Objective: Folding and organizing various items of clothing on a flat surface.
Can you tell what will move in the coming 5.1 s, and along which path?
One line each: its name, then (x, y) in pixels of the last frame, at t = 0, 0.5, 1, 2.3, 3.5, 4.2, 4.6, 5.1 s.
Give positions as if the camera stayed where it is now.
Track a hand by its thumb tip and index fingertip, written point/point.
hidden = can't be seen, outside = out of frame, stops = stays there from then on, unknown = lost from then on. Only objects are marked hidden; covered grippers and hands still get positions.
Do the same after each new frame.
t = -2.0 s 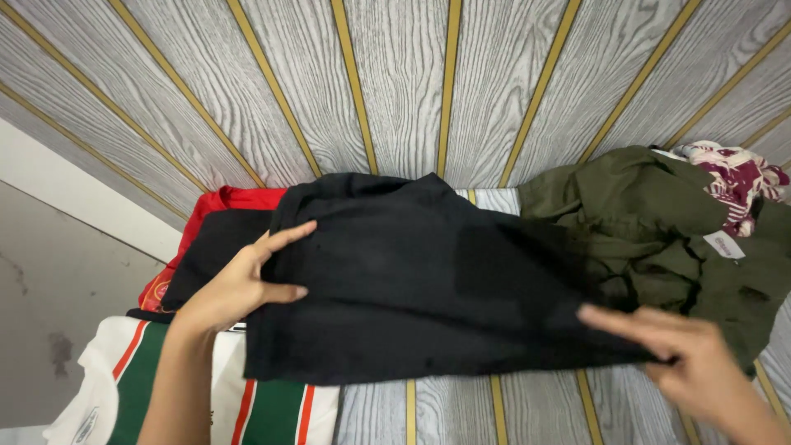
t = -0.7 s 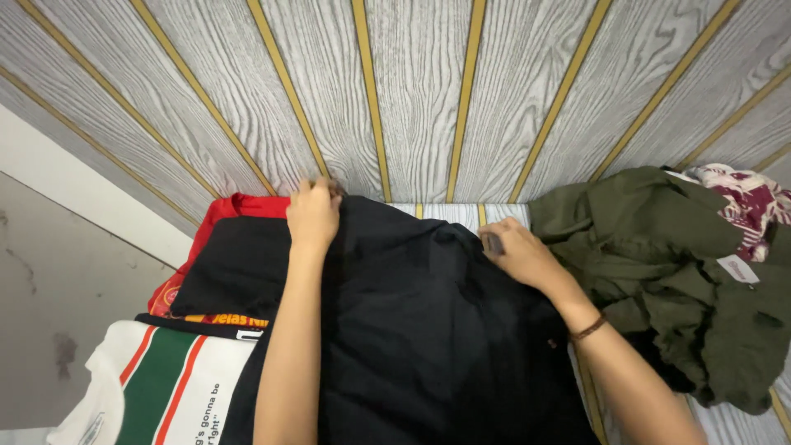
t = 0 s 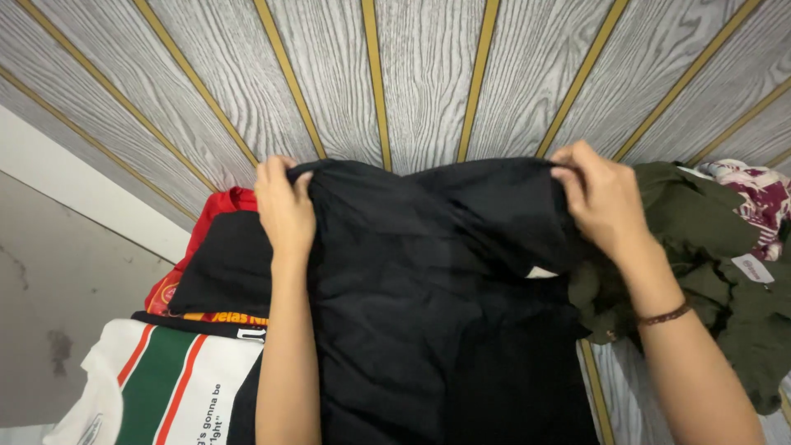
black shorts: (433, 303) (428, 313) (429, 304) (441, 314) (421, 318) (418, 321) (428, 325) (421, 343)
left hand: (307, 174)/(291, 167) (316, 201)/(282, 180) (306, 198)/(293, 175) (469, 289)/(480, 270) (320, 286)/(292, 280) (304, 296)/(289, 293) (300, 319)/(276, 323) (281, 370)/(310, 313)
right hand: (556, 170)/(562, 159) (529, 221)/(546, 227) (598, 155)/(604, 157) (608, 182)/(614, 167) (527, 351)/(500, 316) (500, 367)/(484, 347) (509, 373)/(494, 352) (516, 435)/(483, 404)

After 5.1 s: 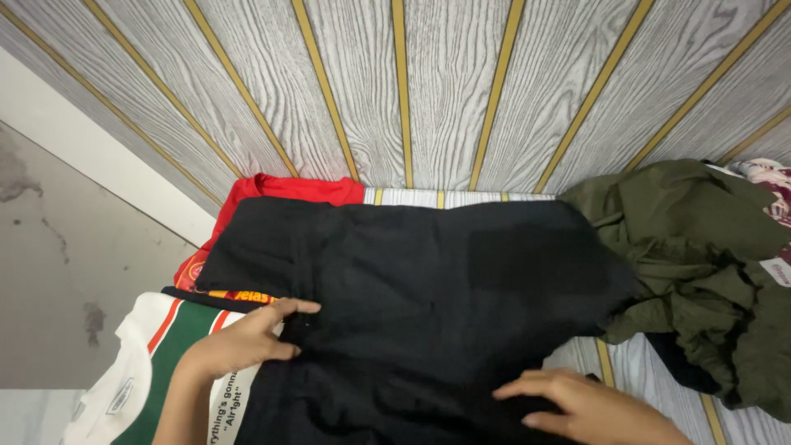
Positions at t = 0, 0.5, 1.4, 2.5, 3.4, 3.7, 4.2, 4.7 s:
black shorts: (433, 334) (440, 338) (441, 323) (465, 335) (477, 331) (475, 331) (468, 319) (479, 326)
left hand: (297, 353)/(326, 300) (383, 234)/(373, 226) (416, 197)/(408, 197) (604, 290)/(633, 282) (553, 174)/(558, 158) (557, 176)/(558, 165) (550, 190)/(566, 164) (481, 209)/(488, 180)
right hand: (523, 427)/(491, 396) outside/(484, 421) (516, 433)/(520, 435) (630, 316)/(658, 302) (646, 375)/(661, 366) (652, 348)/(673, 349) (646, 348)/(670, 325) (649, 338)/(661, 312)

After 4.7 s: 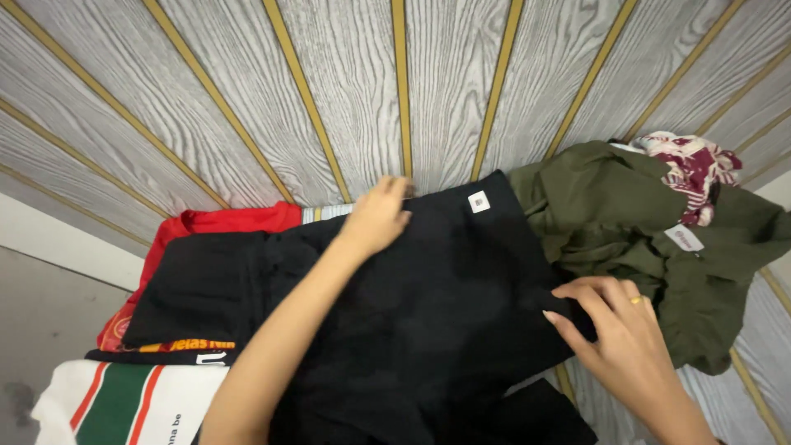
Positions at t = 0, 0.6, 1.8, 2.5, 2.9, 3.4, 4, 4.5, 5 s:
black shorts: (402, 331) (394, 341) (387, 332) (381, 309) (379, 305) (369, 321) (377, 319) (373, 323) (378, 329)
left hand: (407, 216)/(409, 187) (305, 235)/(294, 219) (280, 251)/(273, 233) (239, 217)/(237, 179) (234, 197)/(230, 168) (367, 331)/(355, 318) outside/(376, 430) outside (320, 339)/(306, 307)
right hand: (553, 320)/(562, 294) (493, 234)/(499, 216) (477, 212)/(470, 196) (505, 178)/(498, 175) (482, 181)/(481, 166) (485, 335)/(483, 326) outside unknown

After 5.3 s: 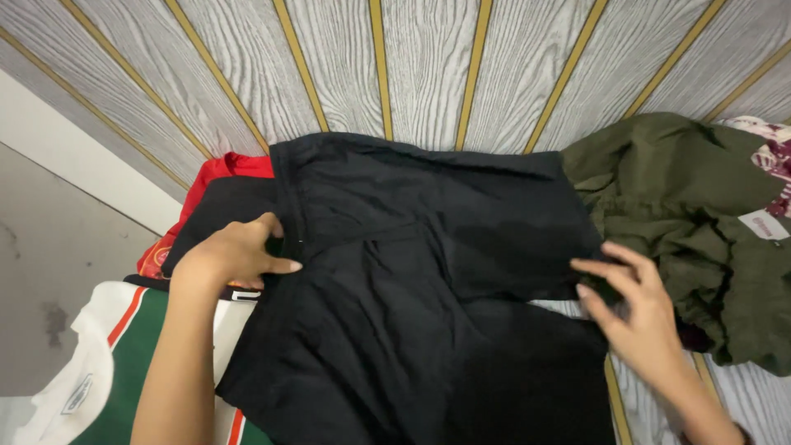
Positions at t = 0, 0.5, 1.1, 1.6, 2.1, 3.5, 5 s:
black shorts: (426, 297) (425, 295) (417, 291) (420, 290) (433, 269) (438, 237) (441, 253)
left hand: (295, 270)/(276, 238) (294, 287)/(289, 230) (271, 255)/(281, 215) (263, 277)/(310, 267) (266, 296)/(317, 272) (296, 212)/(268, 183) (304, 258)/(315, 224)
right hand: (583, 293)/(581, 265) (604, 274)/(599, 261) (493, 403)/(484, 387) (488, 417)/(477, 411) (534, 266)/(525, 251) (479, 328)/(475, 281) (498, 332)/(480, 316)

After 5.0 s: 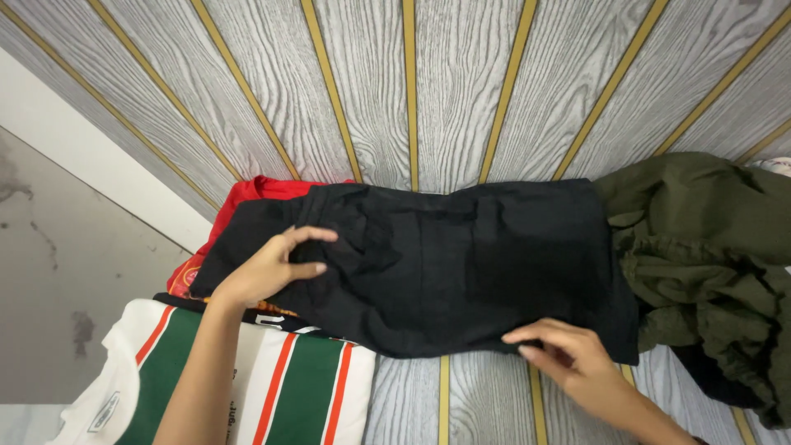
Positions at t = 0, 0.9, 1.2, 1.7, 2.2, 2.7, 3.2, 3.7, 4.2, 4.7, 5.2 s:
black shorts: (463, 272) (427, 299) (425, 296) (420, 306) (420, 301) (419, 295) (420, 296) (413, 291) (414, 299) (425, 300) (425, 298)
left hand: (325, 273)/(337, 239) (279, 319)/(305, 242) (282, 291)/(286, 229) (359, 207)/(339, 184) (350, 204)/(337, 201) (336, 197)/(321, 201) (341, 199)/(328, 194) (519, 443)/(520, 430) outside/(524, 423) (276, 374)/(244, 327) (261, 356)/(234, 320)
right hand: (521, 357)/(503, 339) (511, 433)/(475, 398) (505, 435)/(473, 401) (527, 239)/(520, 224) (534, 183)/(534, 170) (537, 172)/(539, 163) (585, 351)/(579, 290) (593, 345)/(582, 303) (603, 348)/(590, 296) (604, 361)/(581, 301) (556, 414)/(540, 340)

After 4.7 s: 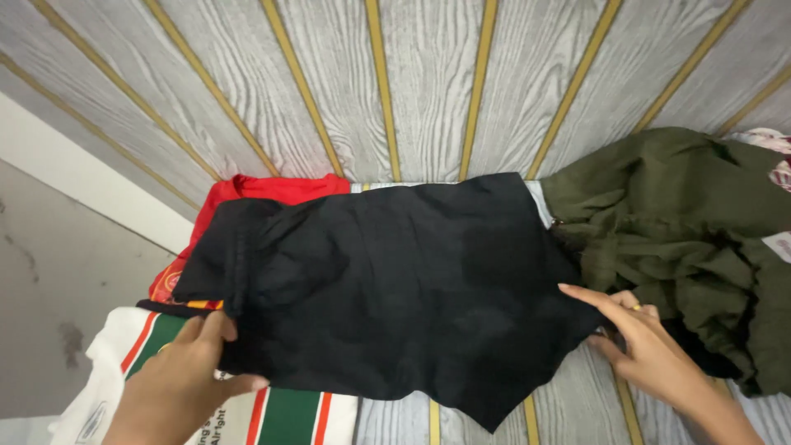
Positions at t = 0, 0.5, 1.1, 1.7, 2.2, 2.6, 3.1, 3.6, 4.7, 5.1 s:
black shorts: (408, 297) (409, 295) (412, 296) (406, 291) (400, 297) (402, 304) (396, 307) (386, 301) (461, 308) (477, 303)
left hand: (261, 380)/(225, 335) (244, 363)/(216, 328) (226, 363)/(212, 345) (191, 338)/(174, 335) (194, 321)/(193, 304) (262, 315)/(230, 257) (251, 326)/(261, 256) (238, 334)/(239, 256) (464, 266)/(433, 173) (423, 184)/(432, 161)
right hand: (588, 346)/(564, 289) (542, 402)/(525, 330) (486, 416)/(479, 334) (479, 415)/(485, 352) (489, 425)/(480, 384) (499, 363)/(495, 293) (462, 307)/(461, 240) (457, 220)/(469, 182) (526, 163)/(449, 167) (497, 224)/(482, 230)

